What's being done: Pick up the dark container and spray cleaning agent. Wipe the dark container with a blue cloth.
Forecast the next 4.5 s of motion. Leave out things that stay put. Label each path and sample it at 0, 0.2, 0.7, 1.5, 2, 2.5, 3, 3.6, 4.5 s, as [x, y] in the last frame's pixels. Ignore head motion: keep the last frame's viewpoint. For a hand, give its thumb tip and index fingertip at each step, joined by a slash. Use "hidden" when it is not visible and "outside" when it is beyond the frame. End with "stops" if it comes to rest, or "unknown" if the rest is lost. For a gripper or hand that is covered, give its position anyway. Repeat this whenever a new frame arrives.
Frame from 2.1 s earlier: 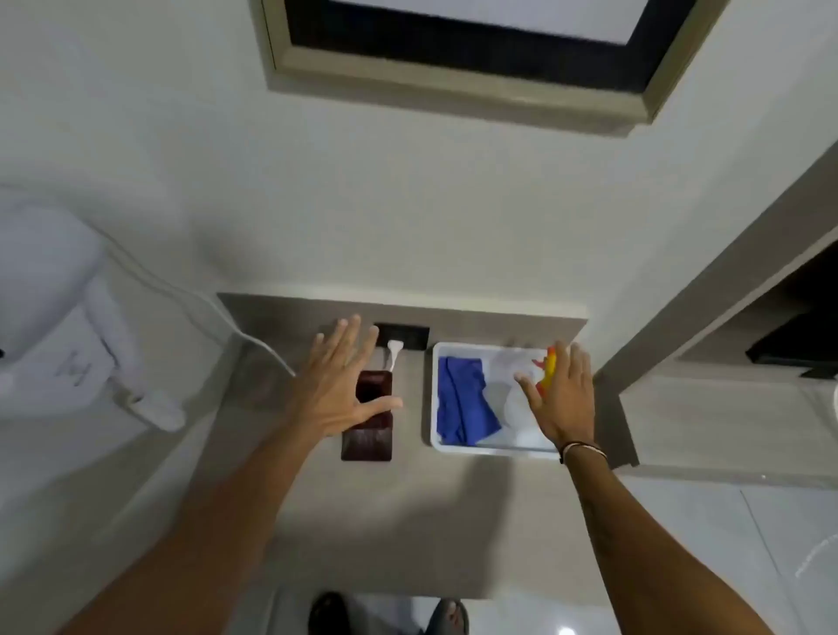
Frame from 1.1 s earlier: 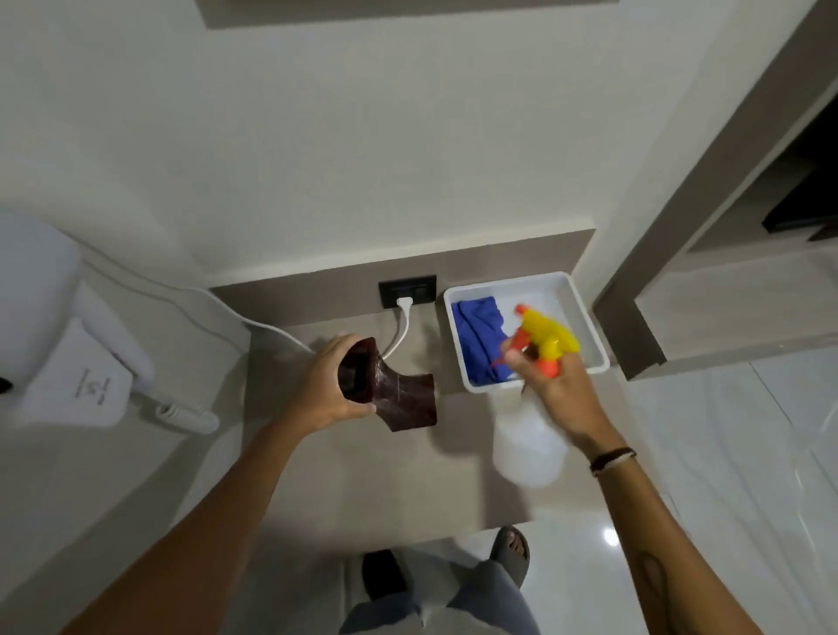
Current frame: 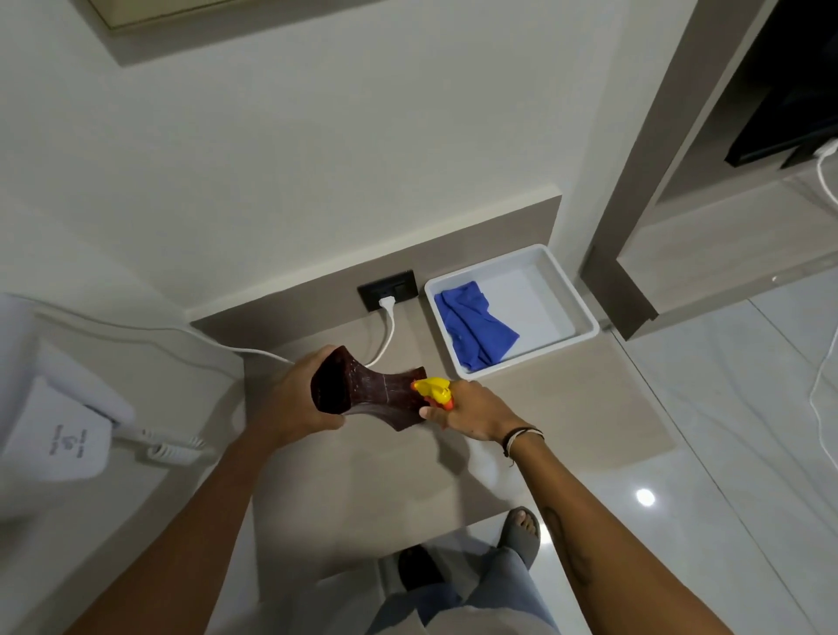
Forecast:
dark red vase: [373, 391] [367, 386] [348, 392] [358, 393] [356, 404] [365, 398] [366, 402] [372, 400] [384, 382]
spray bottle with yellow nozzle: [443, 408] [453, 437] [432, 441] [434, 411] [438, 444] [442, 420] [447, 446] [458, 431] [535, 288]
left hand: [341, 424]/[337, 351] [349, 398]/[327, 366] [335, 376]/[326, 363] [335, 430]/[320, 370] [340, 375]/[323, 389] [341, 437]/[321, 363] [348, 382]/[332, 388] [347, 374]/[329, 393] [391, 412]/[360, 349]
right hand: [419, 407]/[427, 396] [402, 408]/[406, 397] [373, 414]/[375, 398] [405, 414]/[417, 404] [379, 420]/[376, 402] [415, 421]/[424, 408] [395, 427]/[395, 408] [438, 436]/[448, 420] [518, 274]/[531, 278]

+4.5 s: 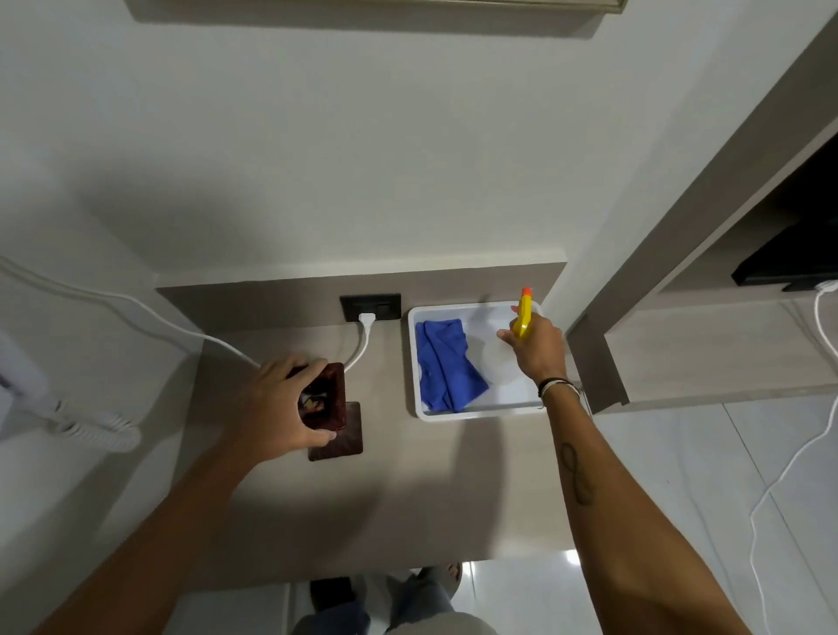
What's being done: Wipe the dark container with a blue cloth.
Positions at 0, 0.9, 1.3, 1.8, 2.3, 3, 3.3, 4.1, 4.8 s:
dark red vase: [333, 411] [333, 411] [328, 409] [307, 425] [291, 432] [294, 433] [325, 427] [301, 435] [308, 435]
blue cloth: [446, 367] [446, 367] [448, 352] [397, 423] [363, 428] [363, 423] [294, 427] [381, 448] [372, 428]
left hand: [332, 442]/[320, 366] [335, 443]/[324, 372] [333, 441]/[319, 369] [286, 462]/[275, 390] [272, 471]/[268, 403] [272, 473]/[267, 400] [282, 470]/[278, 397] [277, 478]/[262, 384] [278, 476]/[267, 398]
right hand: [500, 330]/[513, 336] [424, 370]/[435, 330] [438, 354]/[435, 320] [409, 422]/[416, 383] [351, 449]/[350, 398] [357, 456]/[350, 402] [301, 459]/[296, 405] [393, 437]/[376, 421] [382, 442]/[385, 398]

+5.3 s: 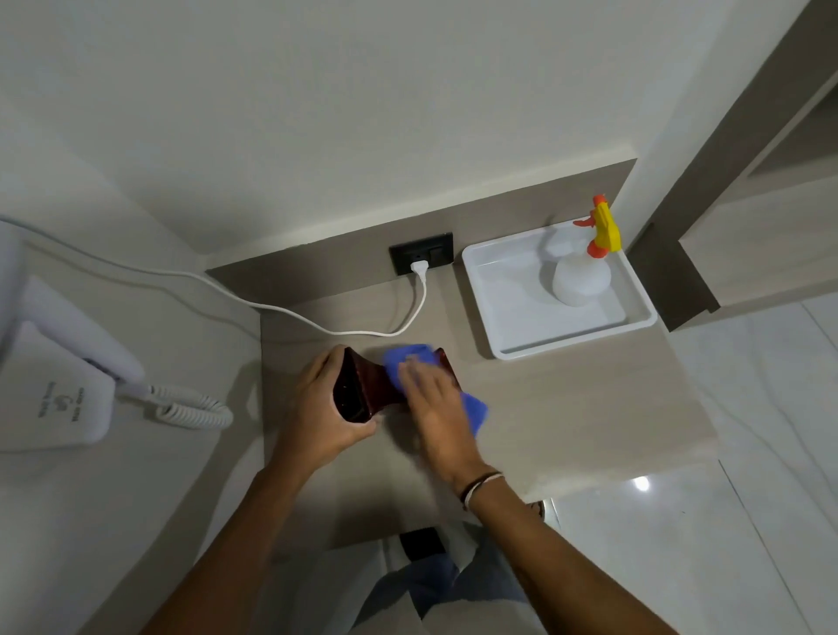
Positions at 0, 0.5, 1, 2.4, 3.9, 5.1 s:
dark red vase: [377, 385] [411, 382] [385, 388] [388, 397] [392, 388] [414, 385]
blue cloth: [429, 380] [356, 389] [458, 404] [446, 388] [462, 396] [356, 392]
left hand: [378, 426]/[348, 356] [372, 421]/[350, 363] [365, 404]/[327, 349] [375, 443]/[347, 377] [370, 433]/[332, 348] [362, 425]/[344, 374]
right hand: [429, 402]/[414, 354] [375, 439]/[354, 369] [473, 393]/[456, 358] [439, 423]/[427, 364] [475, 386]/[457, 358] [367, 445]/[341, 377]

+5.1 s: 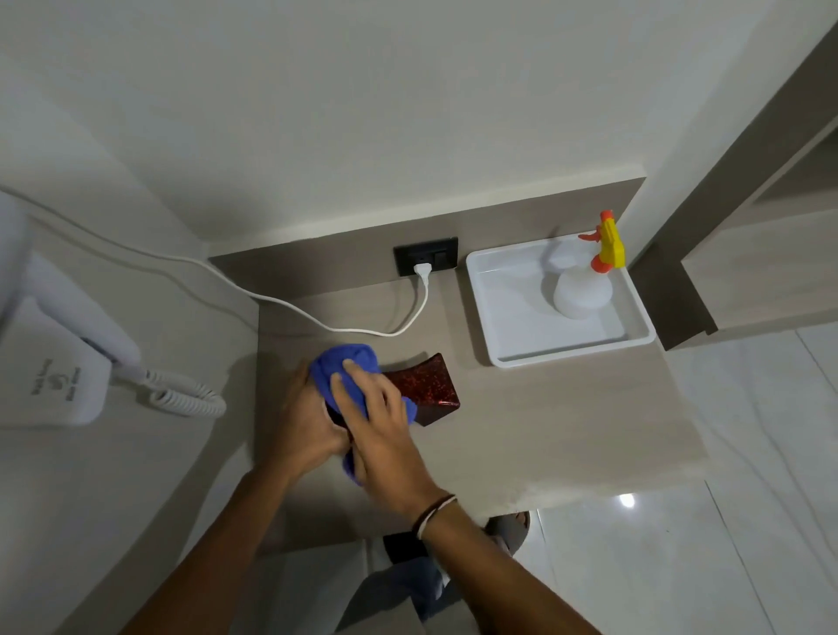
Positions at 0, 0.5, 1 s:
dark red vase: [411, 388] [393, 383] [416, 364]
blue cloth: [354, 390] [470, 379] [532, 320]
left hand: [357, 424]/[342, 372] [376, 415]/[349, 342] [411, 393]/[392, 320]
right hand: [361, 445]/[339, 374] [483, 426]/[472, 366] [547, 319]/[531, 296]

